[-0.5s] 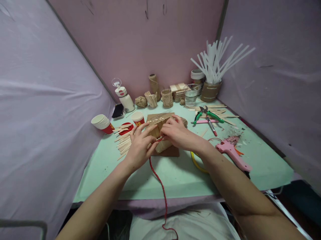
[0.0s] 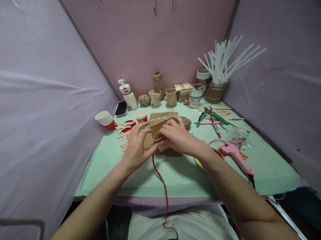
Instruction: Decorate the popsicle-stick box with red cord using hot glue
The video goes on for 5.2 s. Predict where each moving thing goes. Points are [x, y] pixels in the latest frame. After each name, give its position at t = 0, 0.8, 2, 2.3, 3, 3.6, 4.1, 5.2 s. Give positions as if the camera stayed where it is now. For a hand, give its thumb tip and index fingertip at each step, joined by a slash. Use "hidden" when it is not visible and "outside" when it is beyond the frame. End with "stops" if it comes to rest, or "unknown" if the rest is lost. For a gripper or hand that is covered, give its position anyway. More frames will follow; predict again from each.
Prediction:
popsicle-stick box: [161, 136] [160, 136] [160, 135] [162, 134] [167, 132] [167, 133] [167, 133] [164, 135]
red cord: [157, 173] [153, 173] [141, 166] [141, 161] [144, 162] [143, 160] [144, 157] [158, 156]
left hand: [156, 142]/[153, 133] [153, 144]/[154, 146] [153, 141]/[155, 136] [152, 140]/[156, 135] [163, 136]/[162, 139] [160, 139]/[159, 140] [154, 146]/[158, 130] [158, 143]/[158, 144]
right hand: [160, 141]/[160, 139] [160, 139]/[160, 141] [157, 138]/[159, 141] [164, 139]/[163, 131] [178, 130]/[177, 133] [180, 128]/[181, 129] [184, 128]/[179, 123] [183, 130]/[178, 118]

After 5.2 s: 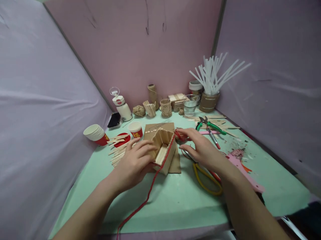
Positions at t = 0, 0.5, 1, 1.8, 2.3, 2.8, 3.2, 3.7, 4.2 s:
popsicle-stick box: [161, 151] [161, 144] [156, 148] [164, 154] stops
red cord: [155, 177] [174, 181] [175, 181] [176, 184] [177, 184] [179, 187] stops
pink hot glue gun: [239, 167] [239, 167] [239, 167] [236, 163] [225, 186] [196, 165] [196, 164] [196, 164] [196, 168]
left hand: [155, 161]/[155, 163] [168, 155]/[168, 157] [173, 157]/[171, 158] [163, 165]/[163, 167] [158, 159]/[158, 159] stops
right hand: [181, 144]/[175, 131] [179, 152]/[174, 139] [179, 160]/[173, 151] [236, 167]/[242, 164] [227, 197]/[206, 186] [198, 174]/[186, 170] [197, 174]/[186, 172] [197, 174]/[187, 176] [197, 178]/[186, 181]

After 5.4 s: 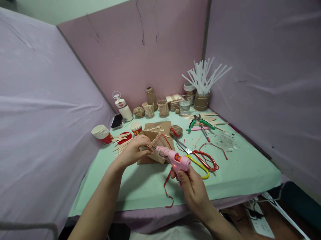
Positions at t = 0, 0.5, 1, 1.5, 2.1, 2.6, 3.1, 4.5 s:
red cord: [168, 177] [172, 169] [173, 166] [173, 170] [177, 176] [176, 181] [165, 144] [147, 167]
pink hot glue gun: [176, 161] [211, 152] [221, 148] [220, 150] stops
left hand: [153, 151]/[153, 151] [153, 150]/[153, 151] [159, 152]/[157, 154] [160, 152]/[159, 154] [158, 152]/[164, 144] [158, 152]/[165, 145] [159, 152]/[165, 147] [156, 147]/[151, 153]
right hand: [178, 169]/[172, 174] [210, 159]/[203, 155] [218, 150]/[224, 145] [174, 145]/[170, 142] [170, 146]/[166, 147] [167, 149]/[164, 150] [164, 155]/[160, 153] [170, 154]/[166, 148]

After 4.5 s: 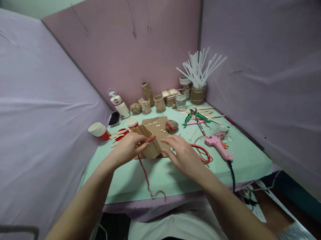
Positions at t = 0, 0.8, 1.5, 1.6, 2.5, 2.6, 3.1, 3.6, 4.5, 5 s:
popsicle-stick box: [148, 143] [139, 150] [140, 149] [140, 149] [143, 147] [144, 145] [144, 144] [145, 144] [145, 147] [153, 161]
red cord: [141, 162] [140, 141] [141, 138] [141, 137] [128, 149] [129, 146] [130, 144] [131, 142] [132, 147] [139, 180]
left hand: [149, 143]/[145, 149] [136, 143]/[138, 145] [139, 140]/[140, 144] [140, 139]/[140, 143] [143, 135]/[146, 139] [141, 134]/[146, 137] [139, 134]/[138, 140] [138, 132]/[141, 137] [137, 140]/[140, 142] [150, 159]/[151, 159]
right hand: [162, 149]/[158, 143] [142, 139]/[145, 141] [140, 138]/[148, 138] [141, 135]/[144, 136] [140, 136]/[150, 135] [141, 134]/[150, 134] [137, 134]/[148, 133] [135, 133]/[146, 134] [138, 129]/[142, 133] [150, 142]/[149, 143]

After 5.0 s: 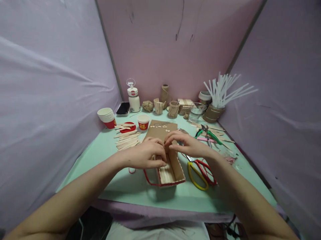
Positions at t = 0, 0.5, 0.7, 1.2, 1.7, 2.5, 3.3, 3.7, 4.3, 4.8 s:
popsicle-stick box: [169, 168] [170, 168] [169, 152] [168, 144] [170, 143] [171, 140] [171, 144] stops
red cord: [150, 183] [154, 187] [154, 174] [168, 155] [179, 151] [174, 143] [171, 150] stops
left hand: [166, 164]/[166, 165] [169, 159]/[165, 162] [168, 144]/[163, 149] [171, 144]/[169, 142] [180, 152]/[176, 154] [174, 147]/[170, 154] [166, 151]/[165, 150] [168, 154]/[166, 149] [167, 149]/[164, 151] [165, 151]/[165, 147]
right hand: [170, 146]/[167, 147] [173, 150]/[165, 146] [171, 138]/[165, 136] [177, 131]/[173, 130] [180, 138]/[175, 137] [178, 140]/[175, 140] [177, 140]/[175, 139] [177, 139]/[174, 138] [180, 137]/[176, 137] [177, 142]/[175, 141]

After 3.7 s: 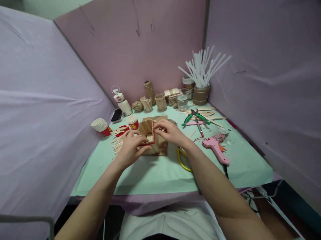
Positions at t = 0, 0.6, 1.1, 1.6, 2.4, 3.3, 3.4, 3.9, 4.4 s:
red cord: [151, 143] [150, 140] [149, 141] [153, 140] [151, 140] [153, 138] [153, 138] [155, 138] [156, 136]
left hand: [150, 147]/[149, 143] [148, 142]/[147, 145] [147, 144]/[147, 140] [148, 143]/[144, 141] [147, 139]/[147, 129] [151, 141]/[151, 132] [150, 140]/[150, 133] [152, 138]/[151, 137] [154, 137]/[154, 139]
right hand: [156, 130]/[152, 130] [156, 129]/[152, 129] [153, 133]/[151, 133] [154, 137]/[154, 138] [155, 137]/[154, 138] [157, 141]/[158, 139] [157, 140]/[158, 140] [159, 138]/[159, 140] [158, 137]/[160, 138]

